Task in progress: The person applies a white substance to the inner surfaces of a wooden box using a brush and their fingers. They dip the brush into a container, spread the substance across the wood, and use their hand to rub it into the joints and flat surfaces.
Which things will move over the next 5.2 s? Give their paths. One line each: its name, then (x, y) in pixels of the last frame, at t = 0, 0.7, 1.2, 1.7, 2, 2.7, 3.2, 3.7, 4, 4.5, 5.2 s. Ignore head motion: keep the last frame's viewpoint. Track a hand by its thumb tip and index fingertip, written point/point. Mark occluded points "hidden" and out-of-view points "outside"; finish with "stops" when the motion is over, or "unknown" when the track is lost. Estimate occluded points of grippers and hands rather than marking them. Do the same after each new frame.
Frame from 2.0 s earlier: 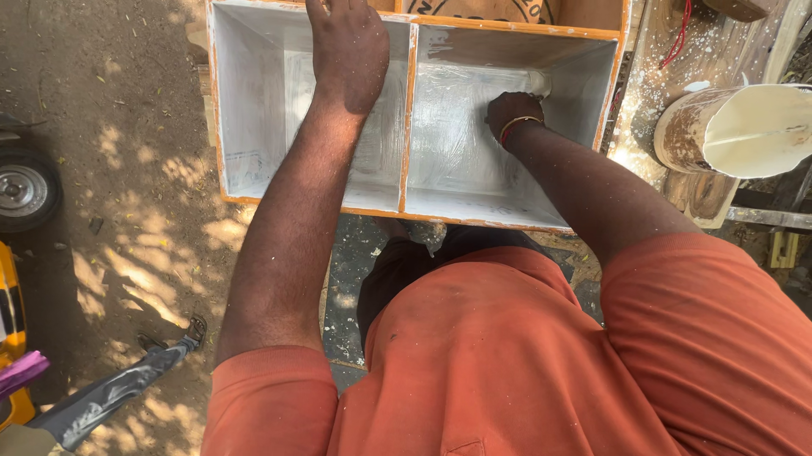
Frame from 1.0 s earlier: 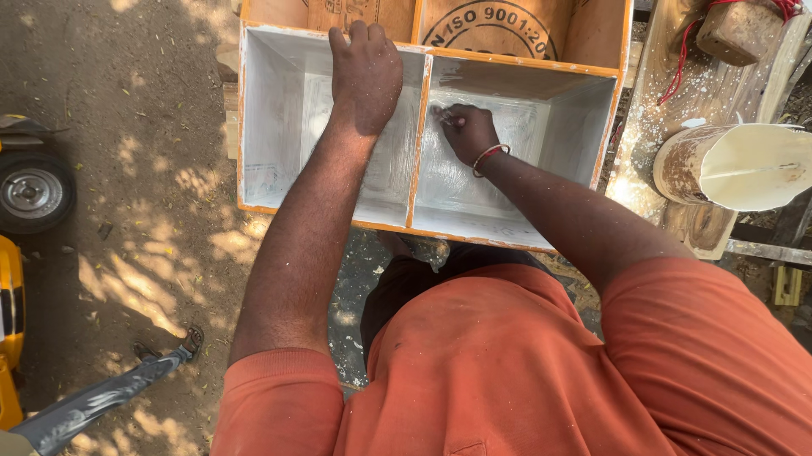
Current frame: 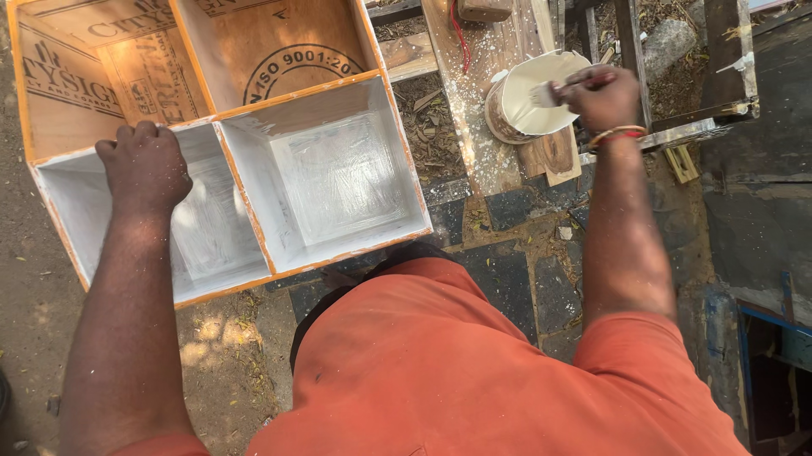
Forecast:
paintbrush with dark red handle: (562, 90) (515, 78) (598, 22) outside outside outside (340, 50) (382, 76) (310, 95) (324, 106) (290, 75)
left hand: (162, 168)/(162, 153) (171, 190)/(148, 154) (228, 154)/(187, 125) (271, 219)/(234, 215) (293, 266)/(265, 269) (311, 242)/(276, 248) (324, 230)/(282, 234) (309, 226)/(278, 219) (300, 218)/(284, 211) (298, 218)/(288, 217) (289, 203)/(280, 201)
right hand: (576, 92)/(577, 82) (479, 69)/(488, 58) unknown

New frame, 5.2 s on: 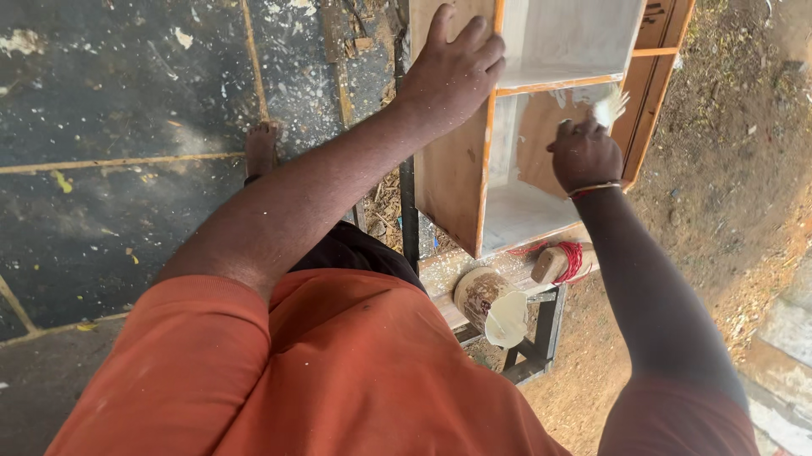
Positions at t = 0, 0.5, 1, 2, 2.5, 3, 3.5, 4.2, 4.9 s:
paintbrush with dark red handle: (601, 118) (596, 89) (588, 110) (586, 132) (645, 128) (620, 172) (622, 203) (572, 192) (593, 121)
left hand: (474, 67)/(482, 53) (464, 63)/(468, 55) (462, 59)/(461, 56) (470, 50)/(473, 42) (470, 46)/(474, 40) (463, 44)/(470, 32) (468, 42)/(473, 33) (471, 32)/(467, 32) (464, 40)/(472, 25)
right hand: (545, 140)/(565, 128) (532, 123)/(562, 111) (530, 141)/(559, 127) (575, 146)/(577, 141) (649, 135)/(649, 128) (638, 184)/(642, 177) (634, 212)/(634, 205) (529, 207)/(549, 203) (540, 140)/(558, 138)

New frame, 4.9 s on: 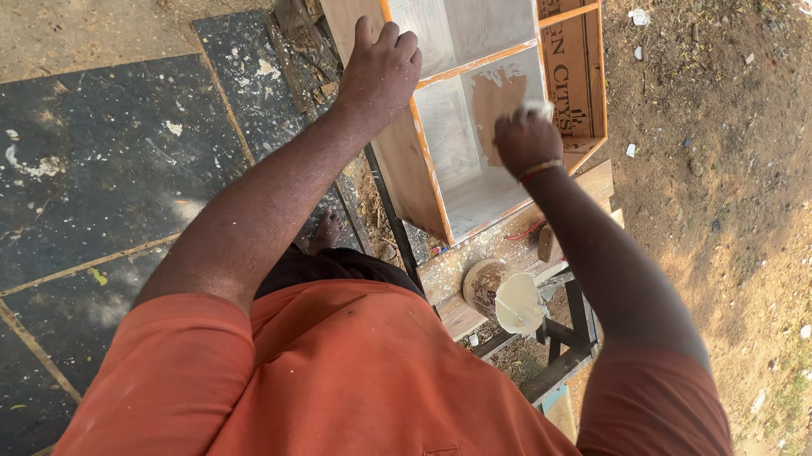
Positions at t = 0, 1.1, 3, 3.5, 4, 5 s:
paintbrush with dark red handle: (535, 114) (547, 298) (527, 153) (494, 149) (486, 121) (474, 97)
left hand: (397, 70)/(400, 56) (385, 15)/(391, 10) unknown
right hand: (493, 141)/(509, 136) (548, 303)/(553, 299) (545, 162)/(544, 155) (484, 170)/(487, 170) (464, 156)/(478, 146) (451, 138)/(467, 123)

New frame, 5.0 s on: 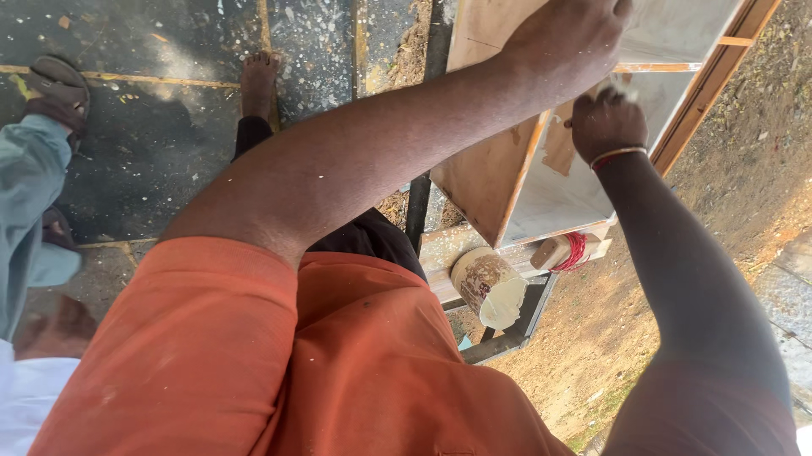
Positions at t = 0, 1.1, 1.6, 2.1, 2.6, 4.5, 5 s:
left hand: (586, 39)/(587, 15) (587, 28)/(583, 13) (593, 21)/(594, 4) (599, 30)/(600, 12) (600, 41)/(602, 13) unknown
right hand: (565, 128)/(589, 118) (534, 150)/(540, 130) (552, 102)/(561, 75) (564, 81)/(575, 59) (555, 93)/(562, 78) (556, 118)/(556, 110) (590, 142)/(595, 150)

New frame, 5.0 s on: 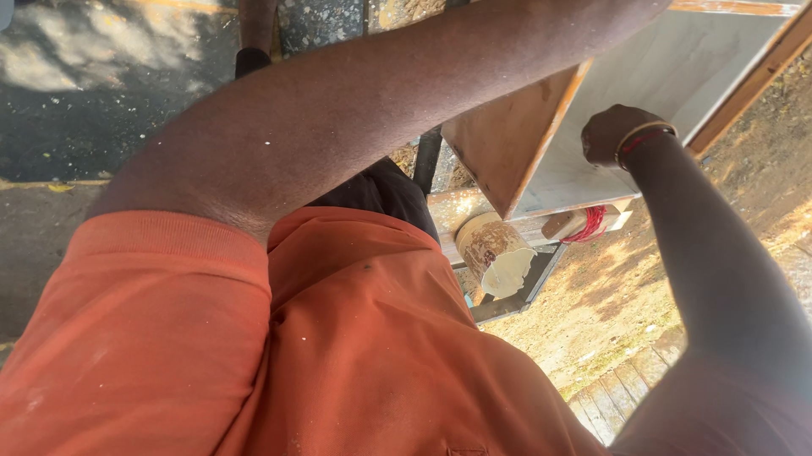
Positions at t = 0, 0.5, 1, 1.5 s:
paintbrush with dark red handle: hidden (611, 152) (616, 83) (634, 48)
right hand: (599, 148)/(603, 157) (622, 154)/(616, 144) (604, 111)/(604, 95) (616, 70)/(618, 71)

